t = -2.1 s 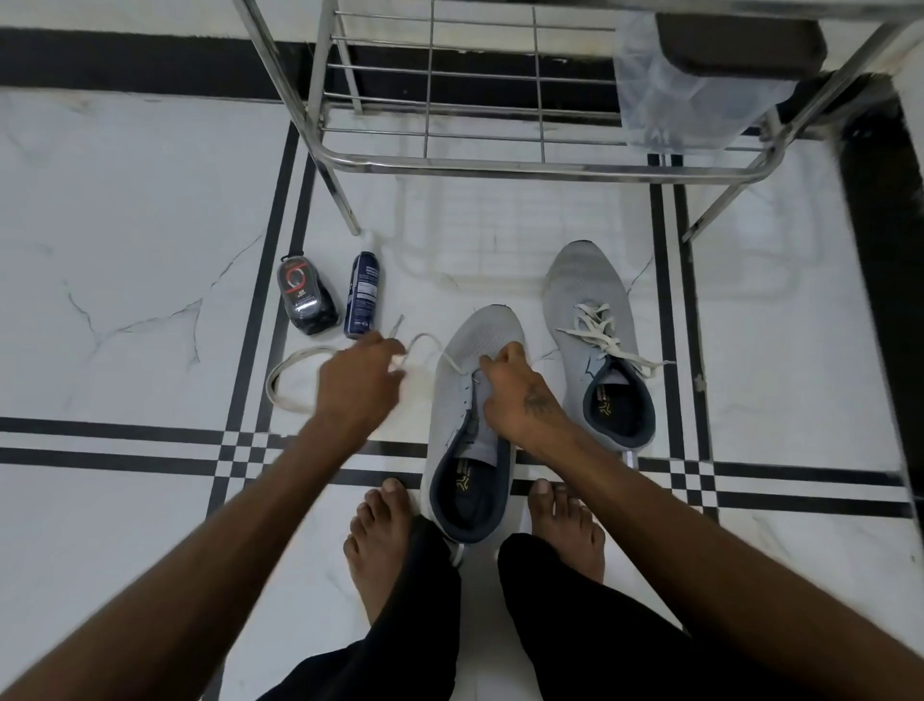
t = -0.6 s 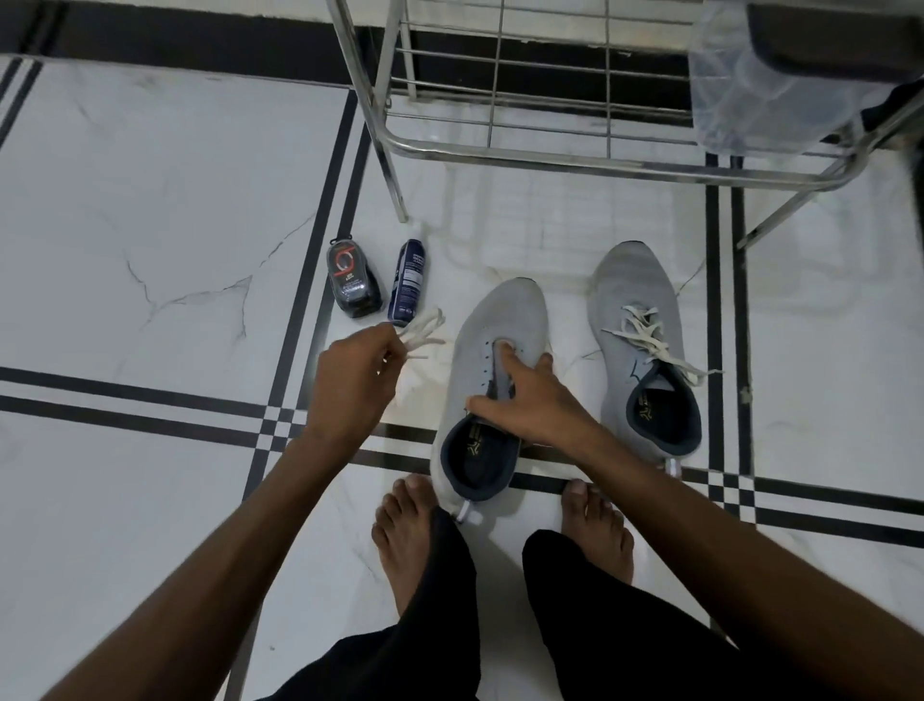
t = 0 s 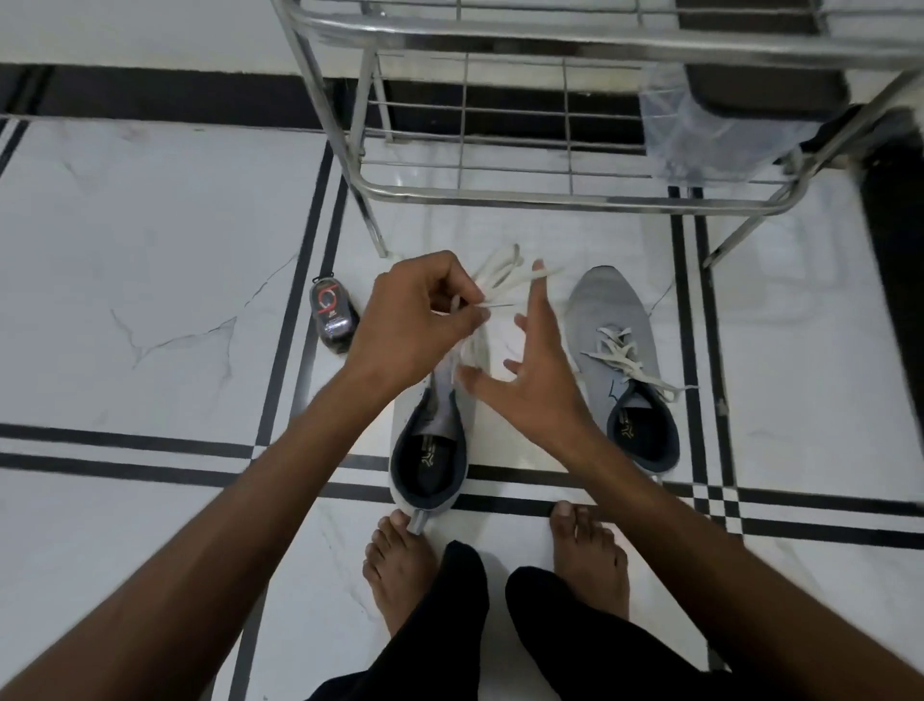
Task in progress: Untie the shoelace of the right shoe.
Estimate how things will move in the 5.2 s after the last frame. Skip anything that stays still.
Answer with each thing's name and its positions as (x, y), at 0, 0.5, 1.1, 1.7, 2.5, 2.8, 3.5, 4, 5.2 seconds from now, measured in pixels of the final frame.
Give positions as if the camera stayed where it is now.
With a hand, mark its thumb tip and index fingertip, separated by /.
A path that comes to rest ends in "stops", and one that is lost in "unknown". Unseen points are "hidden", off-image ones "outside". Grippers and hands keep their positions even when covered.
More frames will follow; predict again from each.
grey sneaker: (621, 370) (621, 370) (621, 370) (591, 396) (590, 410) (594, 407) (621, 411) stops
white shoelace: (498, 275) (748, 375) (755, 431) (769, 490) stops
white shoelace: (622, 360) (622, 360) (622, 360) (583, 375) (615, 387) (583, 394) (615, 394) (618, 377) (607, 392)
left hand: (484, 314)/(474, 308) (693, 320)/(685, 300) (561, 504)/(553, 471) (570, 423)/(577, 404) (611, 311)/(601, 320) (561, 385)/(545, 340) (595, 406)/(593, 388) (580, 353)/(577, 378) (555, 376)/(532, 392)
right hand: (453, 363)/(534, 267) (701, 349)/(699, 342) (690, 455)/(698, 450) (638, 398)/(649, 365) (577, 432)/(585, 399) (577, 418)/(579, 393) (637, 407)/(636, 392) (734, 340)/(720, 331) (623, 398)/(614, 395)

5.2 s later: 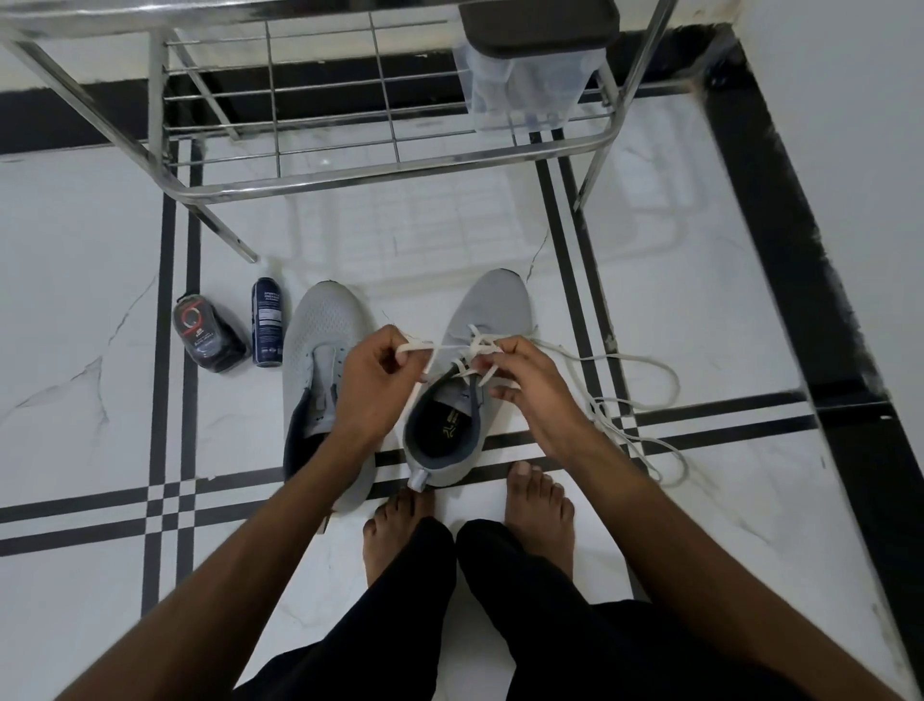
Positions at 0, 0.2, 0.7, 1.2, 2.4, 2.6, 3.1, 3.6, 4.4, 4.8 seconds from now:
white shoelace: (466, 354) (467, 360) (458, 357) (476, 367) (480, 366) (465, 368) (474, 373) (462, 359) (457, 363) (465, 365)
left hand: (422, 349)/(401, 370) (339, 333)/(353, 340) (447, 389)/(448, 349) (444, 407)/(449, 372) (444, 404)/(444, 377) (447, 406)/(440, 381) (435, 411)/(431, 386) (441, 366)/(443, 372) (405, 354)/(401, 329) (385, 330)/(382, 332)
right hand: (494, 356)/(484, 355) (542, 353)/(530, 355) (470, 369)/(468, 336) (523, 369)/(524, 345) (562, 361)/(555, 357) (485, 374)/(473, 337) (609, 327)/(600, 330) (482, 401)/(485, 362) (489, 402)/(489, 370) (494, 404)/(497, 377)

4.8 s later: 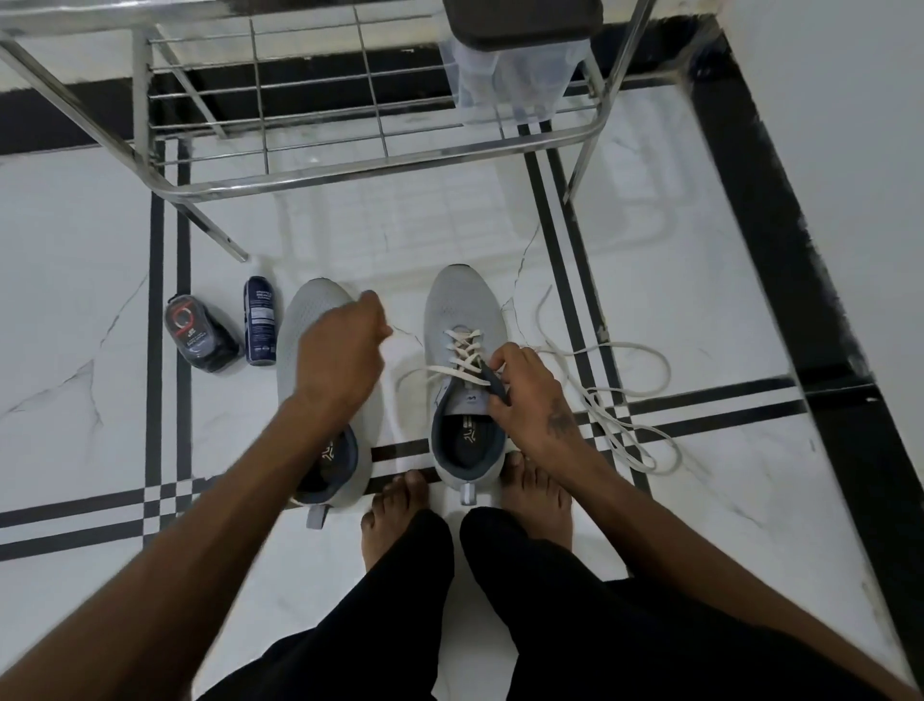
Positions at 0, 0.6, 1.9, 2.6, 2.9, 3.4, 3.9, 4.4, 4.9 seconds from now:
white shoelace: (459, 358) (459, 355) (461, 349) (481, 341) (450, 352) (460, 351) (473, 358) (461, 341) (459, 352)
left hand: (378, 326)/(376, 327) (345, 351)/(342, 325) (449, 384)/(459, 344) (480, 374)/(483, 346) (389, 336)/(388, 338) (437, 343)/(444, 334) (460, 359)/(465, 350) (459, 390)/(452, 356) (444, 389)/(453, 354)
right hand: (489, 397)/(491, 370) (484, 394)/(489, 369) (470, 339)/(475, 334) (491, 395)/(500, 390) (498, 385)/(508, 386) (497, 388)/(509, 385) (499, 389)/(509, 386) (463, 373)/(466, 354) (473, 366)/(468, 340)

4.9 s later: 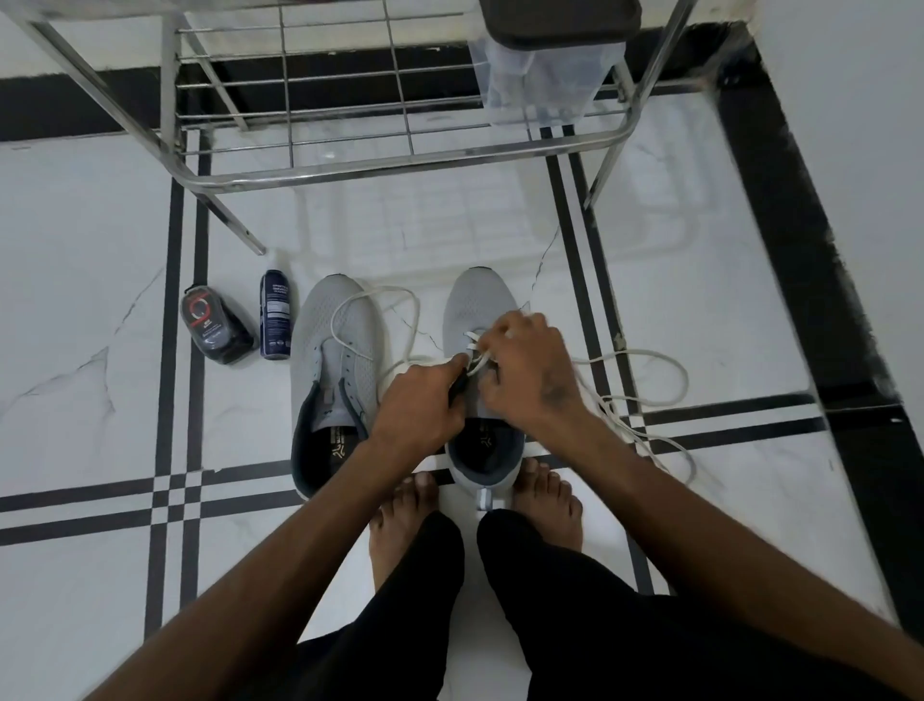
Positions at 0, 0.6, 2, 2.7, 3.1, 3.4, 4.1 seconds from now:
white shoelace: (475, 354) (485, 353) (474, 355) (489, 354) (476, 356) (496, 358) (470, 353)
left hand: (458, 392)/(468, 356) (462, 396)/(462, 342) (439, 340)/(434, 346) (491, 359)/(484, 341) (390, 316)/(384, 320) (479, 348)/(478, 346) (392, 315)/(392, 318)
right hand: (489, 369)/(484, 342) (521, 344)/(525, 314) (510, 380)/(520, 378) (511, 386)/(519, 381) (510, 384)/(520, 379) (514, 386)/(522, 380) (506, 378)/(516, 376)

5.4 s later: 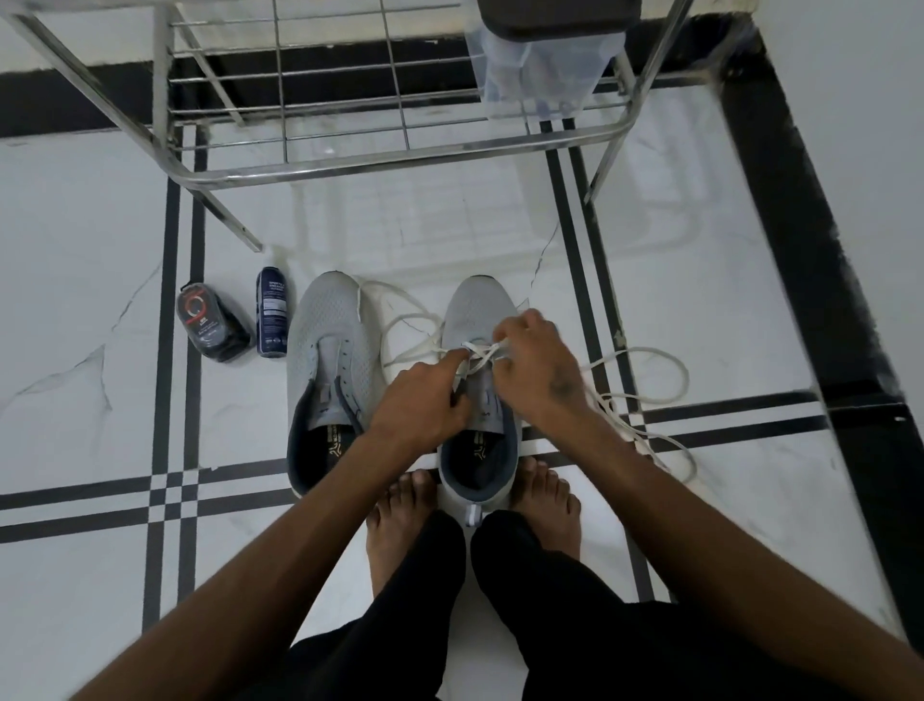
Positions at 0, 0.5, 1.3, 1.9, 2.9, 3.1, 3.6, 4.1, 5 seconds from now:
white shoelace: (478, 354) (458, 363) (462, 359) (475, 354) (493, 348) (474, 348) (471, 348) (478, 351) (489, 355)
left hand: (467, 392)/(469, 349) (456, 389)/(454, 353) (443, 388)/(442, 354) (448, 384)/(448, 348) (490, 354)/(487, 330) (426, 302)/(421, 305) (439, 310)/(431, 315) (458, 332)/(449, 326) (484, 355)/(477, 341)
right hand: (502, 358)/(497, 341) (463, 374)/(468, 356) (481, 345)/(490, 361) (503, 339)/(506, 349) (497, 388)/(506, 373) stops

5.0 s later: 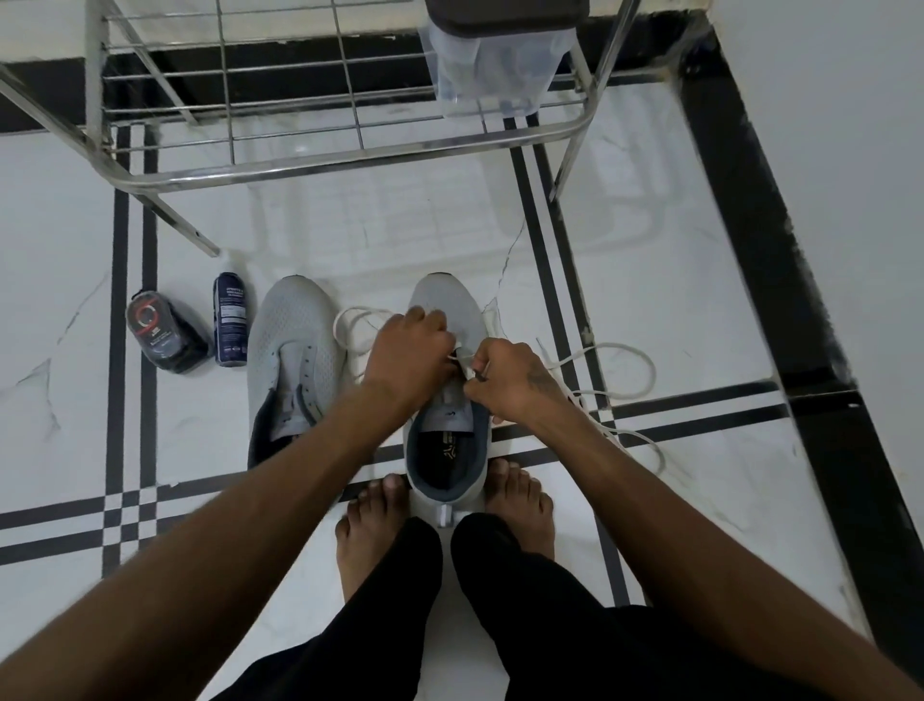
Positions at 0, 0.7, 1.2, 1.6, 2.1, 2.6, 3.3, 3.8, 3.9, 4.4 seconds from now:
white shoelace: (456, 356) (437, 338) (442, 342) (417, 338) (429, 347) (454, 344) (468, 350) (424, 340) (424, 338) (460, 350)
left hand: (451, 356)/(444, 342) (450, 357)/(430, 312) (419, 368)/(400, 328) (422, 372)/(405, 336) (426, 370)/(408, 329) (427, 368)/(406, 330) (439, 369)/(421, 329) (430, 372)/(405, 341) (431, 372)/(406, 340) (423, 363)/(415, 334)
right hand: (470, 385)/(477, 373) (460, 368)/(458, 348) (516, 324)/(516, 325) (444, 350)/(453, 353) (440, 357)/(439, 339) (527, 321)/(535, 295) (529, 337)/(529, 339) (455, 351)/(447, 350) (443, 359)/(449, 357) (534, 335)/(536, 326)

